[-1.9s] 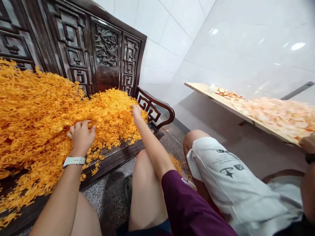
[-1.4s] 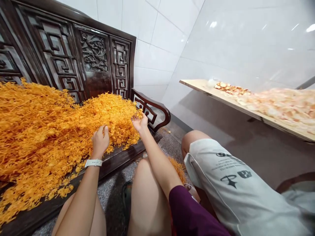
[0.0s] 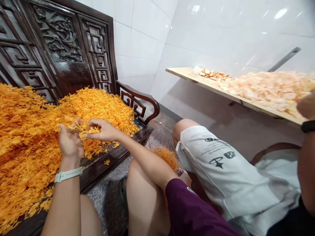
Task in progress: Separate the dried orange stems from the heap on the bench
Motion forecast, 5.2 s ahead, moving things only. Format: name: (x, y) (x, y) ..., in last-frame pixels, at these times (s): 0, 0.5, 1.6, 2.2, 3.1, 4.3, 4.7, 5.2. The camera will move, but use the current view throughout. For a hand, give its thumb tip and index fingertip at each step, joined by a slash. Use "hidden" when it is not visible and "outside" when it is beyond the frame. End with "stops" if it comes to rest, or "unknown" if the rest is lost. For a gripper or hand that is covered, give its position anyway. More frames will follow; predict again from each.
dried orange flower sprig: (77, 130) (50, 136) (77, 128) (82, 127) (75, 123) (53, 139) (81, 134) (90, 132)
right hand: (83, 138)/(89, 131) (80, 147)/(87, 137) (89, 118)/(88, 123) (92, 112)/(93, 110) (93, 112)/(98, 115) (89, 115)/(89, 115) (102, 101)/(93, 112) (107, 102)/(107, 110)

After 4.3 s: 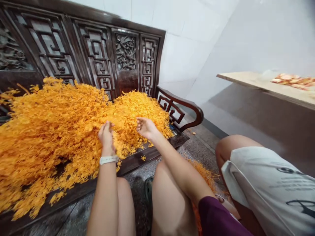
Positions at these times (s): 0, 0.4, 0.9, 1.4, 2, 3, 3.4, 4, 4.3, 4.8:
dried orange flower sprig: (114, 130) (132, 131) (138, 130) (120, 131) (129, 136) (133, 134) (131, 136) (116, 137) (127, 140) (131, 135)
left hand: (112, 119)/(113, 124) (128, 120)/(127, 122) (136, 125)/(134, 127) (120, 122)/(117, 127) (129, 121)/(125, 123) (133, 121)/(134, 124) (132, 121)/(128, 125) (118, 122)/(116, 126) (129, 122)/(128, 124) (134, 121)/(132, 125)
right hand: (139, 116)/(139, 116) (153, 106)/(143, 114) (155, 107)/(153, 114) (122, 167)/(127, 172) (146, 109)/(142, 114) (136, 118)/(142, 125) (131, 122)/(138, 128) (107, 178)/(114, 178) (141, 108)/(139, 114) (133, 120)/(136, 122)

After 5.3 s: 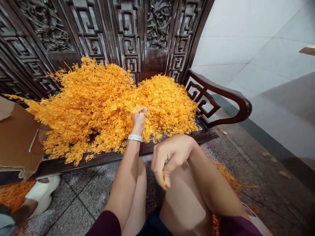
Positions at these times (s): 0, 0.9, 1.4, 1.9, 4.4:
dried orange flower sprig: (155, 123) (161, 126) (165, 130) (166, 128) (169, 132)
right hand: (167, 169)/(169, 171) (165, 107)/(168, 107) (174, 103)/(176, 104) (175, 105)/(180, 106) (178, 114)/(177, 113)

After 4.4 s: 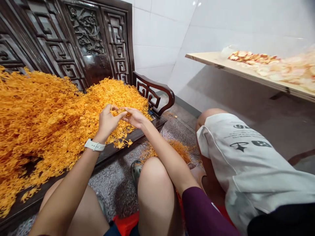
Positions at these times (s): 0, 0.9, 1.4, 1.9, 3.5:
dried orange flower sprig: (121, 126) (100, 124) (105, 125) (94, 128) (79, 135)
left hand: (123, 112)/(118, 110) (99, 111)/(96, 108) (101, 113)/(100, 118) (95, 112)/(96, 113) (75, 109)/(76, 112)
right hand: (125, 108)/(122, 107) (109, 114)/(113, 110) (99, 119)/(106, 113) (104, 114)/(106, 115) (76, 142)/(76, 139)

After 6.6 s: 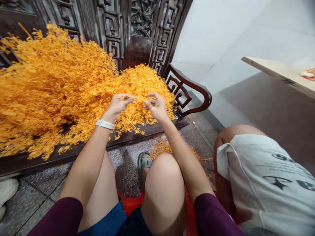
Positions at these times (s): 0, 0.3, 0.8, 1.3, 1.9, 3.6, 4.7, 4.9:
dried orange flower sprig: (131, 110) (130, 117) (126, 118) (123, 119) (129, 117) (115, 111) (141, 113) (128, 104)
left hand: (135, 99)/(134, 100) (135, 106)/(134, 102) unknown
right hand: (142, 102)/(144, 99) (139, 118)/(135, 114) unknown

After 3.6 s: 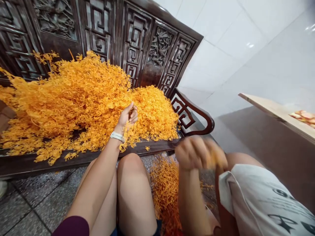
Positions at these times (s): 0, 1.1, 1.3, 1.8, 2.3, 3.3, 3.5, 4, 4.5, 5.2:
dried orange flower sprig: (129, 126) (151, 131) (140, 120) (132, 115) (138, 117) (147, 125) (126, 115) (138, 116) (124, 114) (138, 116)
left hand: (133, 99)/(136, 109) (153, 130)/(153, 130) (147, 119)/(143, 121) (138, 109)/(135, 111) (146, 114)/(144, 115) unknown

